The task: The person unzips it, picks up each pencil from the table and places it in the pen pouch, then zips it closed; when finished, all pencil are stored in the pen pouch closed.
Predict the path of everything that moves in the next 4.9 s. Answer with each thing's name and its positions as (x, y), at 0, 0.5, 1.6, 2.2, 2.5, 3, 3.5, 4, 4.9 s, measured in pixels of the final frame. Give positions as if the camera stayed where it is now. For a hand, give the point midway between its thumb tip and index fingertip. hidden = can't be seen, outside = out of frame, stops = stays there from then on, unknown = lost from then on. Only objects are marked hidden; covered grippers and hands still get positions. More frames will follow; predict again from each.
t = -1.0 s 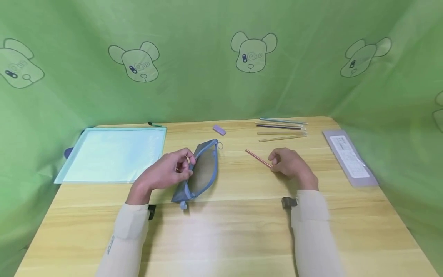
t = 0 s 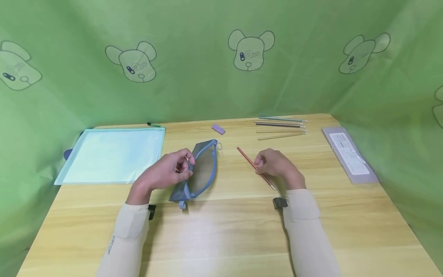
blue mesh pen pouch: (199, 172) (199, 171) (203, 174) (209, 178) (210, 172) (206, 172) stops
red pencil: (256, 168) (251, 168) (233, 172) (212, 173) (200, 171) stops
yellow pencil: (281, 137) (281, 137) (281, 137) (281, 137) (281, 137) (281, 137) (281, 138) (280, 148) (262, 171)
left hand: (203, 170) (203, 170) (211, 172) (218, 172) (210, 170) (205, 170) stops
right hand: (267, 168) (262, 170) (242, 170) (223, 168) (230, 161) (279, 142) (294, 139) (292, 146) (267, 165)

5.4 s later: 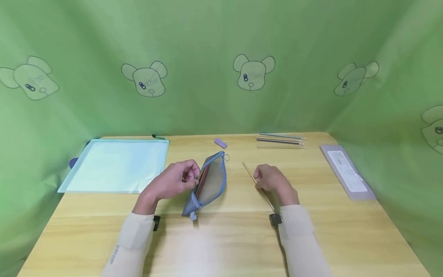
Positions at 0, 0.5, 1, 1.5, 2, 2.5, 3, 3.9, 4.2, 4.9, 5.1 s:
blue mesh pen pouch: (208, 183) (207, 183) (207, 184) (208, 186) (204, 190) (204, 187) (211, 187) (217, 192) (213, 188) (215, 184) (216, 182)
yellow pencil: (259, 186) (256, 187) (246, 184) (230, 190) (216, 191) (204, 187) (222, 194) (224, 194) (224, 194) (208, 180) (208, 180)
left hand: (207, 181) (207, 180) (208, 180) (210, 181) (217, 186) (215, 181) stops
right hand: (266, 182) (264, 181) (254, 175) (239, 183) (226, 180) (219, 180) (224, 185) (249, 192) (236, 186) (229, 175) (239, 168)

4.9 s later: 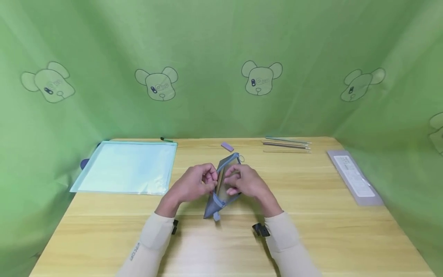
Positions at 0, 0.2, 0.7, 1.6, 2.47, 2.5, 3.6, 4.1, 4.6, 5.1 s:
yellow pencil: (286, 152) (286, 152) (286, 152) (284, 160) (266, 184) (266, 184) (257, 186) (257, 188) (238, 187) (224, 184)
right hand: (236, 178) (246, 170) (287, 150) (297, 159) (271, 176) (271, 177) (265, 177) (263, 178) (246, 178) (236, 175)

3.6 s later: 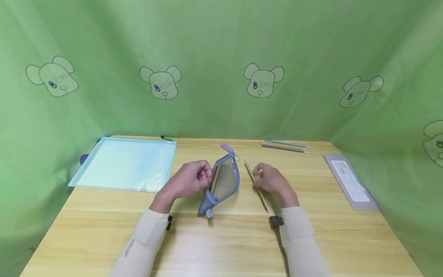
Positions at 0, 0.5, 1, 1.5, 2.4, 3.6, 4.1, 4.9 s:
yellow pencil: (256, 186) (256, 188) (238, 186) (224, 184) (220, 179) hidden hidden hidden
dark blue pencil: (284, 148) (284, 148) (284, 148) (284, 148) (284, 148) (276, 162) (264, 177) (261, 177)
left hand: (221, 180) (223, 181) (231, 188) (232, 184) (226, 183) stops
right hand: (264, 178) (262, 179) (245, 178) (235, 175) (264, 163) (290, 160) (272, 172) (270, 176)

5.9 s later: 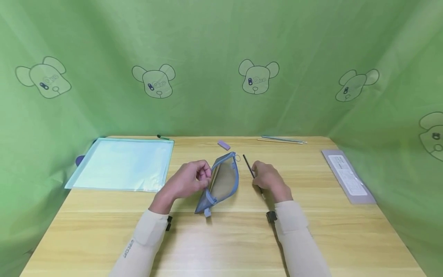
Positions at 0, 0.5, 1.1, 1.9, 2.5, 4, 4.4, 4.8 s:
dark blue pencil: (254, 177) (249, 171) (244, 180) (211, 177) (211, 177) hidden hidden hidden
yellow pencil: (280, 141) (280, 141) (280, 141) (280, 141) (280, 141) (280, 149) (281, 153) (273, 169)
teal pencil: (284, 139) (284, 139) (284, 139) (284, 139) (284, 139) (281, 146) (283, 149) (284, 150)
right hand: (264, 176) (260, 171) (257, 178) (233, 171) (273, 155) (278, 148) (282, 152) (275, 157)

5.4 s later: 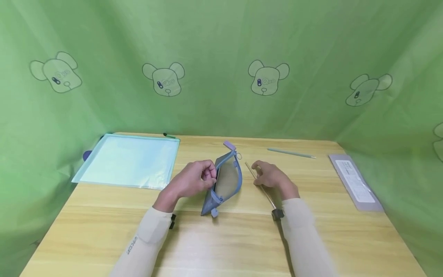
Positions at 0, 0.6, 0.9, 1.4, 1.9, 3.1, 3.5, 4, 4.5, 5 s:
yellow pencil: (262, 187) (258, 189) (256, 190) (249, 186) (256, 180) (223, 180) (221, 181) (221, 179) stops
right hand: (264, 173) (262, 180) (263, 184) (257, 178) (263, 175) (235, 180) (234, 184) (232, 187) (246, 170) (287, 147)

